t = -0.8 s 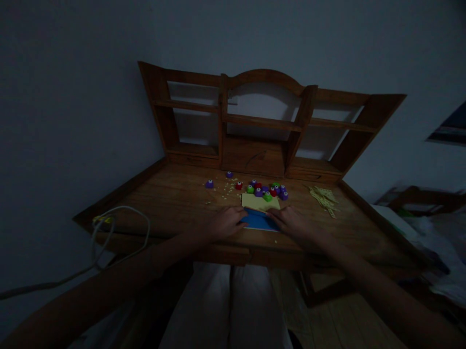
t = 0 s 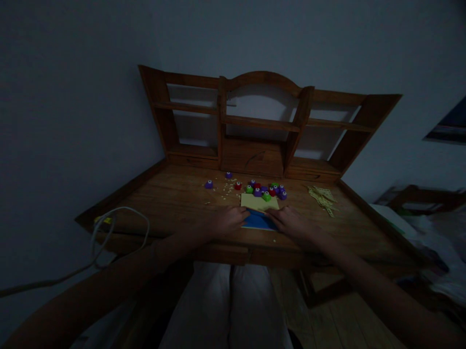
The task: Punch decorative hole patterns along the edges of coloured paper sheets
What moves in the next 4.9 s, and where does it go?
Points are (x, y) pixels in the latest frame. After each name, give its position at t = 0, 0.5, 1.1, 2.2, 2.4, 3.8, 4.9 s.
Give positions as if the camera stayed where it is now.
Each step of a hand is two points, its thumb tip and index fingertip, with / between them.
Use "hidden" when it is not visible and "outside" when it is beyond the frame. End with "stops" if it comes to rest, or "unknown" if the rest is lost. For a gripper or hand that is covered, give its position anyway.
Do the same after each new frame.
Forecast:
left hand: (248, 222)/(250, 222) (246, 217)/(248, 221) (247, 214)/(247, 212) (247, 222)/(246, 216) (246, 213)/(244, 208) (250, 216)/(248, 218) (247, 206)/(249, 215)
right hand: (268, 216)/(267, 217) (268, 216)/(266, 216) (267, 221)/(261, 217) (270, 222)/(264, 217) (271, 222)/(264, 219) (267, 228)/(262, 214) (268, 227)/(263, 214)

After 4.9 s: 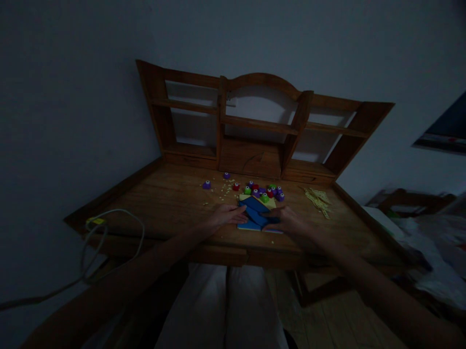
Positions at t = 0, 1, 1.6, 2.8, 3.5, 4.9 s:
left hand: (246, 208)/(248, 216) (245, 211)/(247, 214) (249, 219)/(249, 219) unknown
right hand: (266, 229)/(261, 216) (266, 228)/(261, 215) (267, 228)/(262, 216) (268, 229)/(262, 215) (276, 227)/(265, 212) (275, 226)/(265, 212)

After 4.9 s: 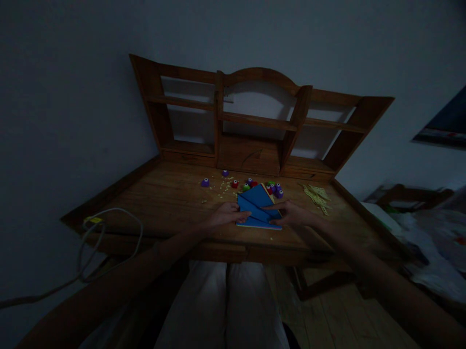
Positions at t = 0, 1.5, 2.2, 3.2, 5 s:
blue paper sheet: (256, 210) (257, 218) (260, 217) (294, 199) hidden
paper stack with yellow top sheets: (260, 195) (261, 205) (258, 202) (258, 212) (258, 212)
left hand: (252, 215)/(247, 217) (250, 217)/(259, 213) (247, 217)/(254, 211) (241, 223)/(253, 219) unknown
right hand: (273, 223)/(264, 209) (274, 223)/(265, 224) (279, 225)/(267, 217) (299, 214)/(291, 216) (273, 181)/(270, 183)

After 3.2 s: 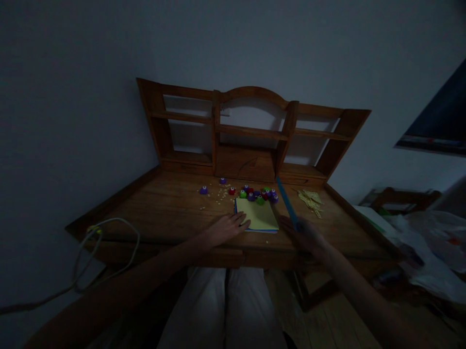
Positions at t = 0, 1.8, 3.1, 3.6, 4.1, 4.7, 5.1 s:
blue paper sheet: (287, 204) hidden (243, 182) (247, 188) (246, 192) (243, 191) (242, 191)
green craft punch: (260, 201) (260, 201) (273, 179) (273, 171) (274, 161) (267, 178) (265, 180)
right hand: (292, 217)/(286, 219) (267, 187)/(265, 189) (272, 186)/(274, 177) unknown

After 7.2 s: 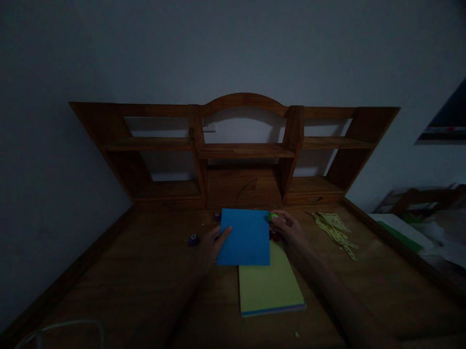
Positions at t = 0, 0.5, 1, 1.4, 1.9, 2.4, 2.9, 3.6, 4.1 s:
blue paper sheet: (245, 237) (246, 241) (243, 246) (242, 251) (242, 252) (242, 253) stops
green craft punch: (272, 217) (272, 218) (268, 223) (267, 226) (268, 227) (267, 228) (267, 229) (269, 229) (272, 227)
left hand: (231, 229)/(232, 230) (233, 232)/(233, 233) (234, 234)/(231, 237) (235, 235)/(231, 239) (235, 236)/(232, 239) (236, 237)/(232, 241) (236, 237)/(233, 241) (238, 239)/(235, 243) (240, 239)/(237, 244)
right hand: (274, 219)/(274, 214) (273, 219)/(273, 215) (270, 227)/(269, 218) (267, 232)/(265, 220) (266, 231)/(266, 224) (265, 234)/(265, 224) (265, 234)/(264, 225) (265, 233)/(264, 226) (266, 230)/(265, 227)

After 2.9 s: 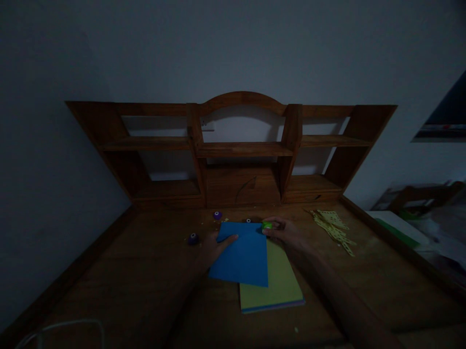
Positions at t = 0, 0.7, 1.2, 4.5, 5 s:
right hand: (264, 232)/(264, 223) (264, 231)/(264, 224) (265, 228)/(264, 225) (270, 218)/(265, 217) (266, 223)/(264, 220)

